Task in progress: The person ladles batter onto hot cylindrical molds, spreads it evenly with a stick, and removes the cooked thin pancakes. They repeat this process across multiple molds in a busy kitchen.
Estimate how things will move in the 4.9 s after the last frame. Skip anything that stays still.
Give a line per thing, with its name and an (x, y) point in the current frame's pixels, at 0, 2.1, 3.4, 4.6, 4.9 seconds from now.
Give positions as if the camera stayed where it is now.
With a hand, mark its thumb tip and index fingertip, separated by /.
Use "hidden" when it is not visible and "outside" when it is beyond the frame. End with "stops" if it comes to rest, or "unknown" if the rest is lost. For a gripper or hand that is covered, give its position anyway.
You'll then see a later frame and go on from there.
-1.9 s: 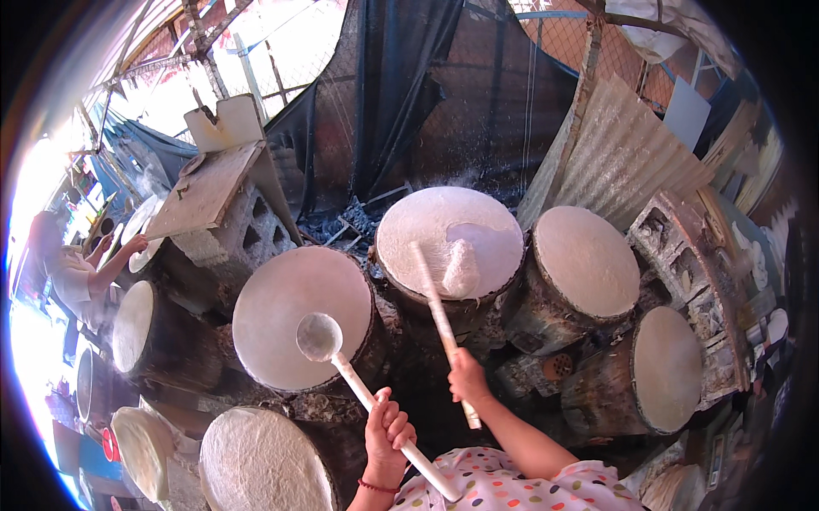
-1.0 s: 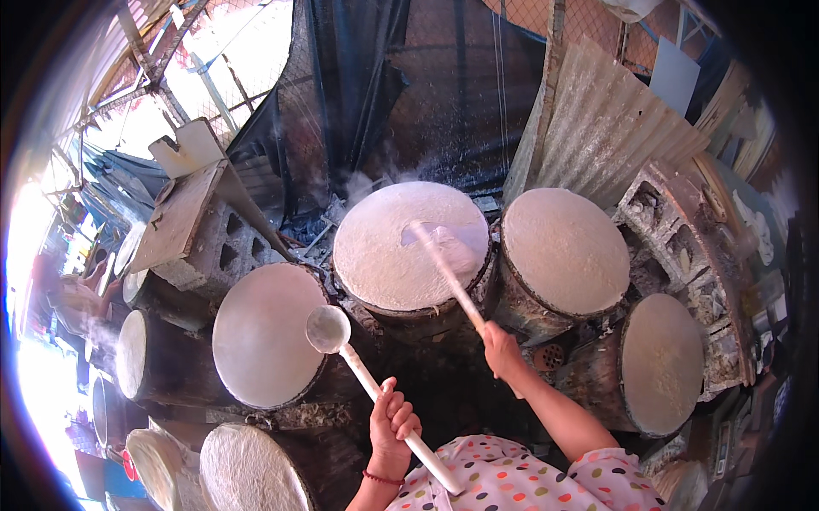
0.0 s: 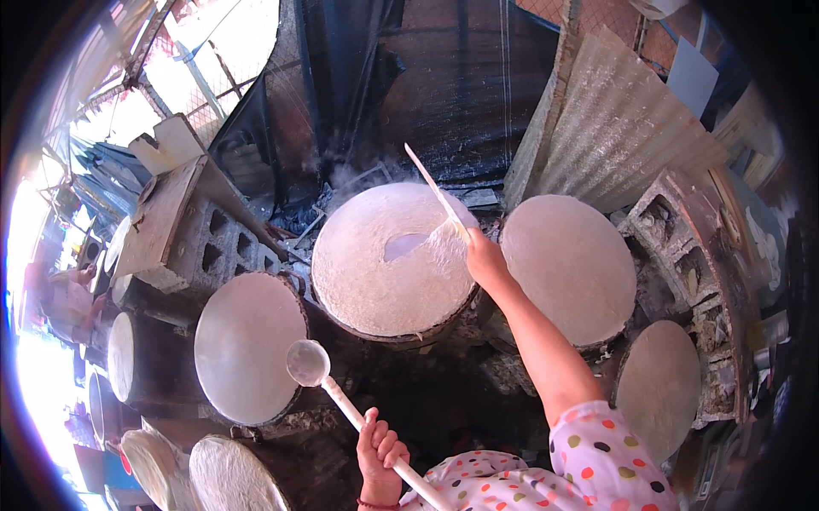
metal ladle with white handle: (356, 419) (394, 325) outside outside outside
long flat wooden spreading stick: (457, 224) (399, 299) outside (727, 311) hidden
thin round cooked pancake: (234, 479) (234, 479) (244, 497) (600, 383) (686, 454)
left hand: (369, 420)/(371, 412) (409, 320)/(407, 309) outside outside outside
right hand: (476, 246)/(471, 238) (439, 343)/(432, 326) outside (671, 421)/(676, 420) unknown

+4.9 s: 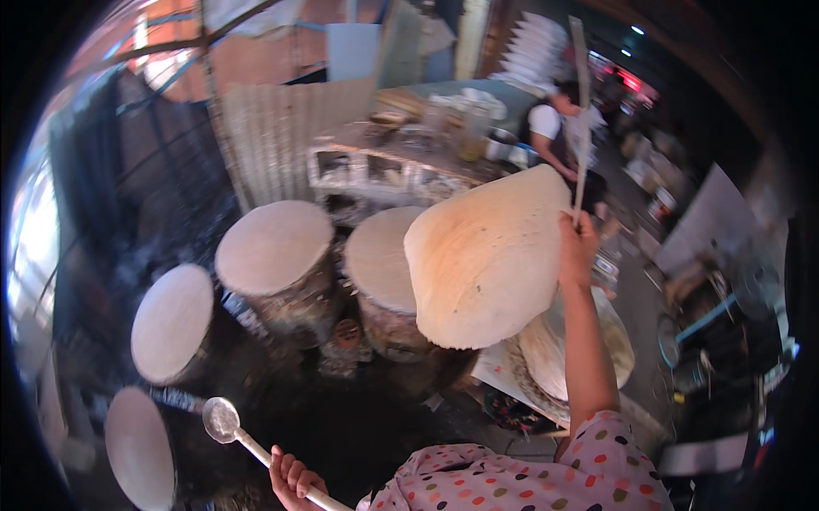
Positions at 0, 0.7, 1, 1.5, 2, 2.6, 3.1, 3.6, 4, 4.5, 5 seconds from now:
metal ladle with white handle: (271, 462) (341, 384) (340, 386) (339, 390) outside outside outside hidden outside outside (121, 445)
long flat wooden spreading stick: (584, 151) (623, 366) (606, 376) (474, 433) (255, 457) outside outside outside outside outside (173, 389)
thin round cooked pancake: (488, 259) (581, 333) (576, 336) (576, 336) hidden hidden hidden hidden hidden hidden hidden
left hand: (271, 456)/(272, 460) (347, 381)/(342, 402) (345, 382)/(343, 397) (337, 386)/(343, 379) outside outside outside unknown
right hand: (560, 217)/(560, 224) (601, 379)/(599, 384) (586, 383)/(587, 390) (600, 350)/(595, 358) (308, 450)/(289, 450) outside outside outside outside outside (201, 400)/(194, 393)

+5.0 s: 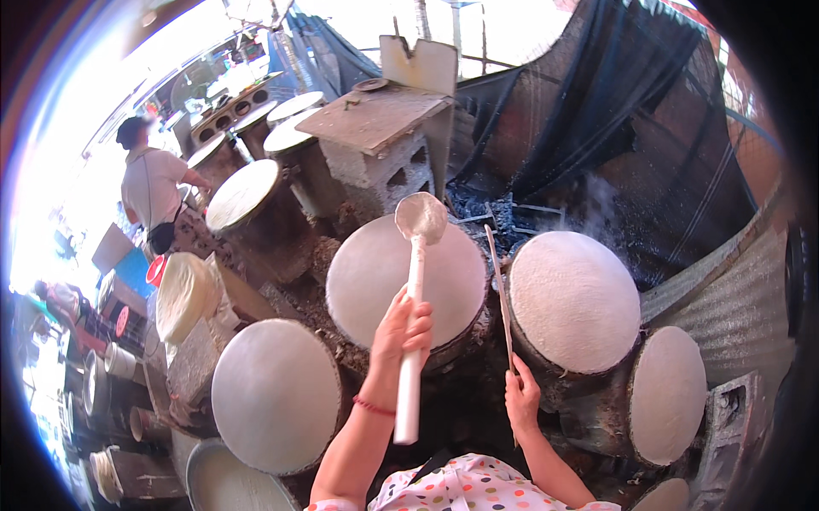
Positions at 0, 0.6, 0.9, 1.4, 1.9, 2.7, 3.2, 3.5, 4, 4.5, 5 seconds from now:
metal ladle with white handle: (415, 304) (423, 289) (384, 252) (388, 305) (376, 319) (358, 333) (338, 351) (337, 360) (352, 387) (359, 401) (370, 400)
long flat wooden spreading stick: (507, 330) (487, 315) (469, 316) (440, 292) (442, 294) (407, 298) (412, 293) (406, 280) (413, 297) (420, 304) (434, 290)
left hand: (405, 299)/(413, 296) (427, 299)/(424, 275) (391, 269)/(382, 244) (393, 320)/(381, 299) (382, 332)/(371, 315) (363, 342)/(353, 329) (343, 356)/(333, 345) (344, 365)/(332, 356) (364, 391)/(347, 385) (371, 403)/(352, 398) (381, 401)/(361, 397)
right hand: (506, 376)/(511, 361) (492, 353)/(497, 334) (475, 345)/(478, 330) (441, 317)/(444, 300) (444, 311)/(445, 299) (431, 322)/(425, 304) (440, 310)/(433, 295) (434, 297)/(428, 286) (444, 303)/(433, 294) stops

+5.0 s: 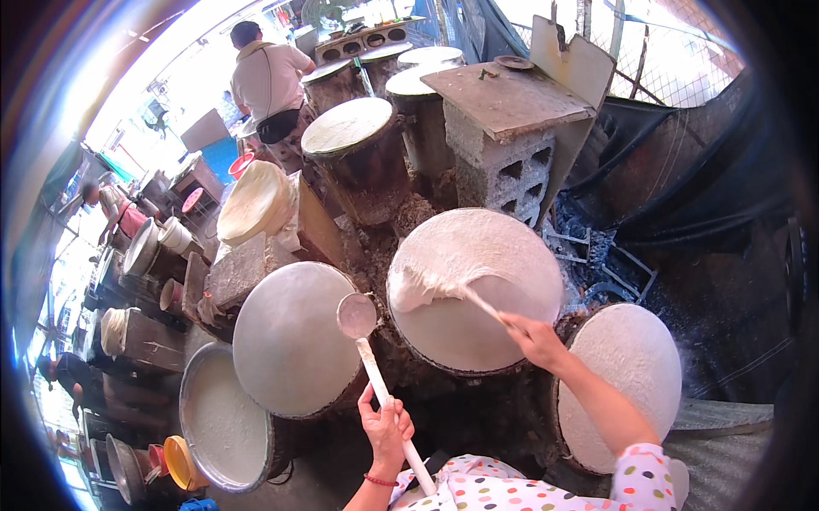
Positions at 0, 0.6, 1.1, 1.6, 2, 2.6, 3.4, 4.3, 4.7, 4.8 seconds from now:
metal ladle with white handle: (381, 392) (384, 382) (311, 386) (292, 389) (292, 396) (317, 403) (344, 408) (368, 397) (364, 400) (358, 399)
long flat wooden spreading stick: (496, 316) (477, 347) (403, 350) (409, 388) (399, 382) (444, 405) (488, 381) (515, 343) (482, 356) (498, 363)
left hand: (391, 399)/(375, 385) (391, 395)/(377, 376) (315, 400)/(307, 381) (294, 403)/(290, 384) (292, 409)/(292, 390) (318, 416)/(318, 396) (347, 416)/(343, 396) (369, 405)/(367, 388) (364, 408)/(363, 389) (359, 409)/(358, 391)
right hand: (504, 331)/(497, 315) (494, 382)/(495, 363) (403, 357)/(408, 344) (399, 412)/(394, 407) (395, 410)/(393, 409) (447, 439)/(449, 439) (496, 426)/(497, 428) (509, 382)/(520, 369) (479, 378)/(490, 366) (493, 386)/(505, 374)

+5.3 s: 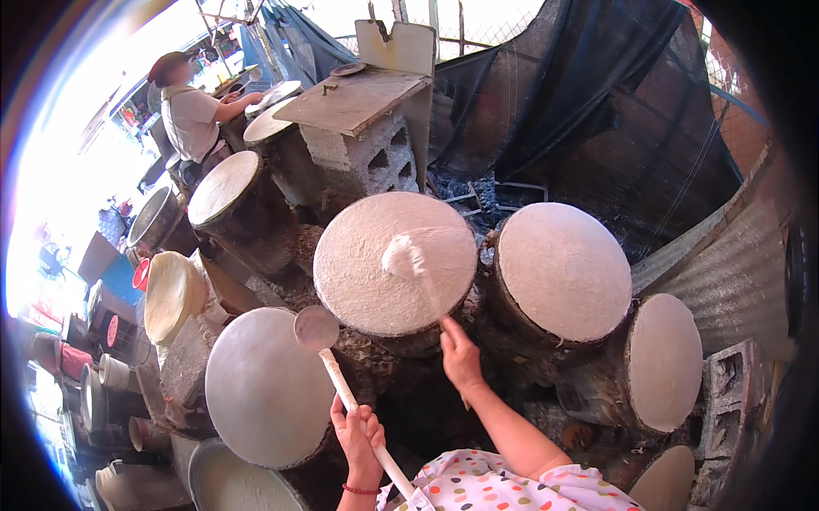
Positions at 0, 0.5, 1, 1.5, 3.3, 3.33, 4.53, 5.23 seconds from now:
metal ladle with white handle: (349, 400) (382, 313) (380, 335) (277, 432) outside outside (280, 404) (224, 384)
long flat wooden spreading stick: (439, 313) (461, 315) (441, 313) (405, 353) outside outside (355, 378) (342, 391)
left hand: (356, 403)/(346, 391) (394, 313)/(374, 300) (372, 323)/(382, 333) (267, 428)/(273, 435) outside outside (281, 403)/(271, 381) (234, 394)/(212, 376)
right hand: (453, 328)/(456, 311) (481, 336)/(478, 318) (454, 340)/(451, 325) (424, 404)/(416, 384) outside outside (386, 408)/(380, 391) (358, 417)/(357, 401)

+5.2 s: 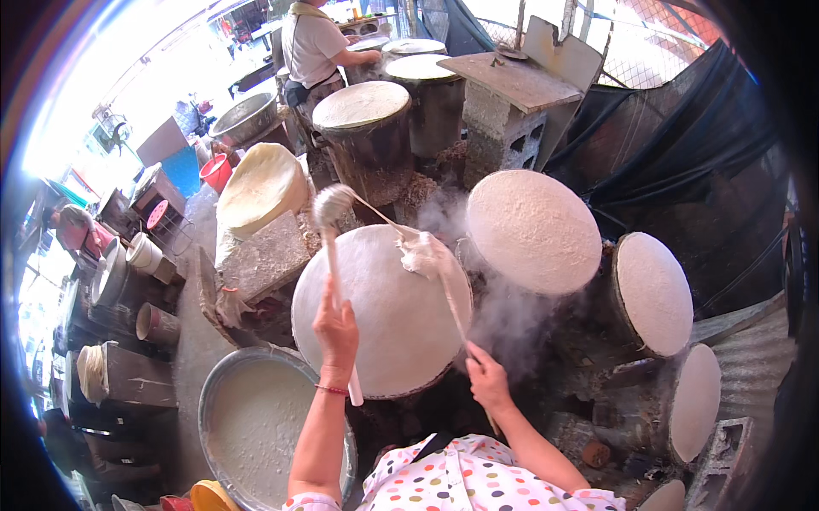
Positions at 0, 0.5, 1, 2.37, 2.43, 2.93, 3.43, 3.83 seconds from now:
metal ladle with white handle: (337, 289) (348, 343) (337, 354) (302, 399) (302, 400) (326, 424) (342, 435) hidden
long flat wooden spreading stick: (462, 332) (424, 326) (439, 316) (422, 296) (410, 274) (389, 280) (371, 291) (378, 300)
left hand: (343, 304)/(327, 276) (362, 363)/(341, 337) (347, 368)/(330, 345) (304, 402)/(292, 391) (305, 404)/(293, 393) (332, 425)/(317, 419) (349, 435)/(332, 431) unknown
right hand: (472, 362)/(472, 346) (430, 351)/(429, 332) (446, 340)/(447, 323) (426, 322)/(420, 306) (429, 301)/(423, 285) (410, 299)/(403, 287) (403, 303)/(393, 294) (409, 312)/(397, 304)

